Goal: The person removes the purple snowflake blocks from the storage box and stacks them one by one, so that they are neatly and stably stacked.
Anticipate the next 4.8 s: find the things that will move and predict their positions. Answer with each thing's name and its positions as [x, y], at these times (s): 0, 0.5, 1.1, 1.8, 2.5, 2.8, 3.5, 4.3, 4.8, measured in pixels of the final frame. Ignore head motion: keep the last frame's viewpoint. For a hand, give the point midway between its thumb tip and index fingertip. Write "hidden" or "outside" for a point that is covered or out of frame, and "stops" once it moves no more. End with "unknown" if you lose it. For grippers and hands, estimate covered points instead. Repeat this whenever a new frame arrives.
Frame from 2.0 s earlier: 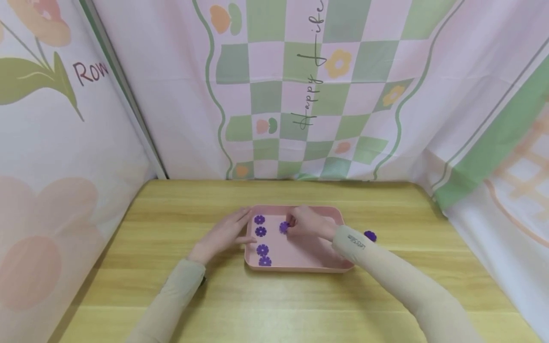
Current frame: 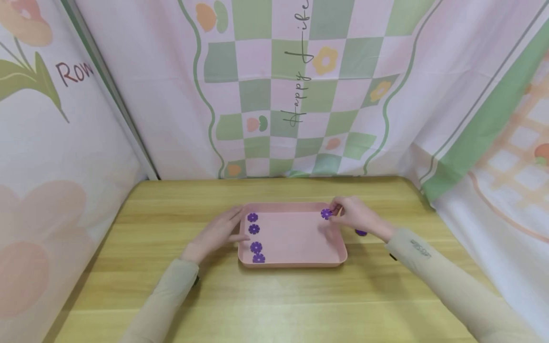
purple snowflake block: [326, 213] [342, 215] [357, 223] [361, 228] stops
right hand: [342, 217] [358, 217] [372, 226] [376, 231] [376, 231] [376, 231] [378, 223] [346, 213] [323, 215]

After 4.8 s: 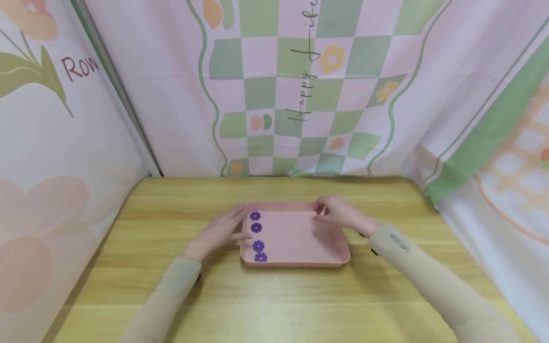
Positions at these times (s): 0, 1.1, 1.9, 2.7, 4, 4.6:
right hand: [326, 215] [293, 223] [275, 222] [269, 224] stops

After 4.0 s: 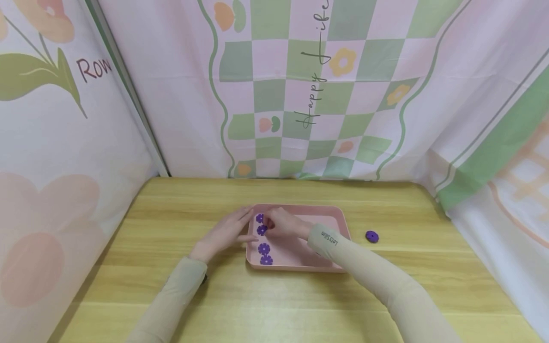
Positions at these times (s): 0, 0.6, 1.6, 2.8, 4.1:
purple snowflake block: [262, 230] [263, 230] [264, 230] [267, 231] [303, 223]
right hand: [276, 229] [275, 227] [274, 226] [279, 232] [316, 227]

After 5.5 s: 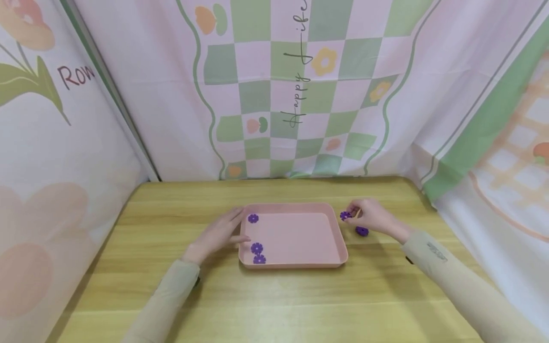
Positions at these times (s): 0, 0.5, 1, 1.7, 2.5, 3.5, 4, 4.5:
purple snowflake block: [345, 216] [356, 223] [361, 226] stops
right hand: [358, 219] [369, 225] [373, 229] [374, 230] [371, 223] [336, 219] [319, 223] [305, 229]

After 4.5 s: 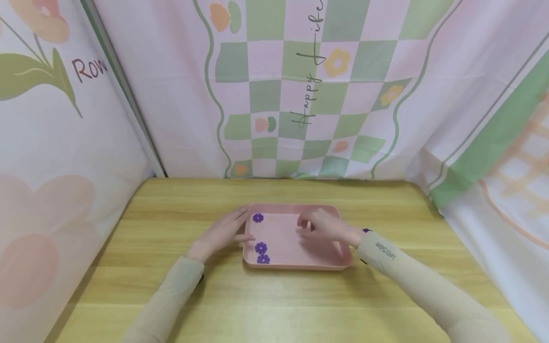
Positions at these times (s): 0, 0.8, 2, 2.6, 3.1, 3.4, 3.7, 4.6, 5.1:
right hand: [311, 231] [289, 235] [276, 243] stops

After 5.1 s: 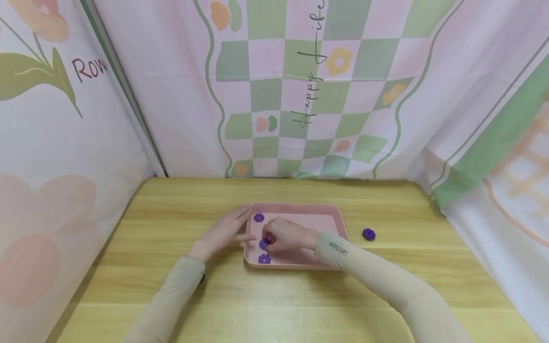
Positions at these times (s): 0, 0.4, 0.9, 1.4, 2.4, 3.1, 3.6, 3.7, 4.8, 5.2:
purple snowflake block: [264, 244] [267, 242] [273, 240] [285, 235] [324, 220] [348, 218] [362, 225] [365, 226] [369, 232] [369, 233]
right hand: [276, 245] [280, 244] [285, 242] [298, 238] [335, 223] [361, 221] [376, 228] [378, 230] [382, 235] [384, 232]

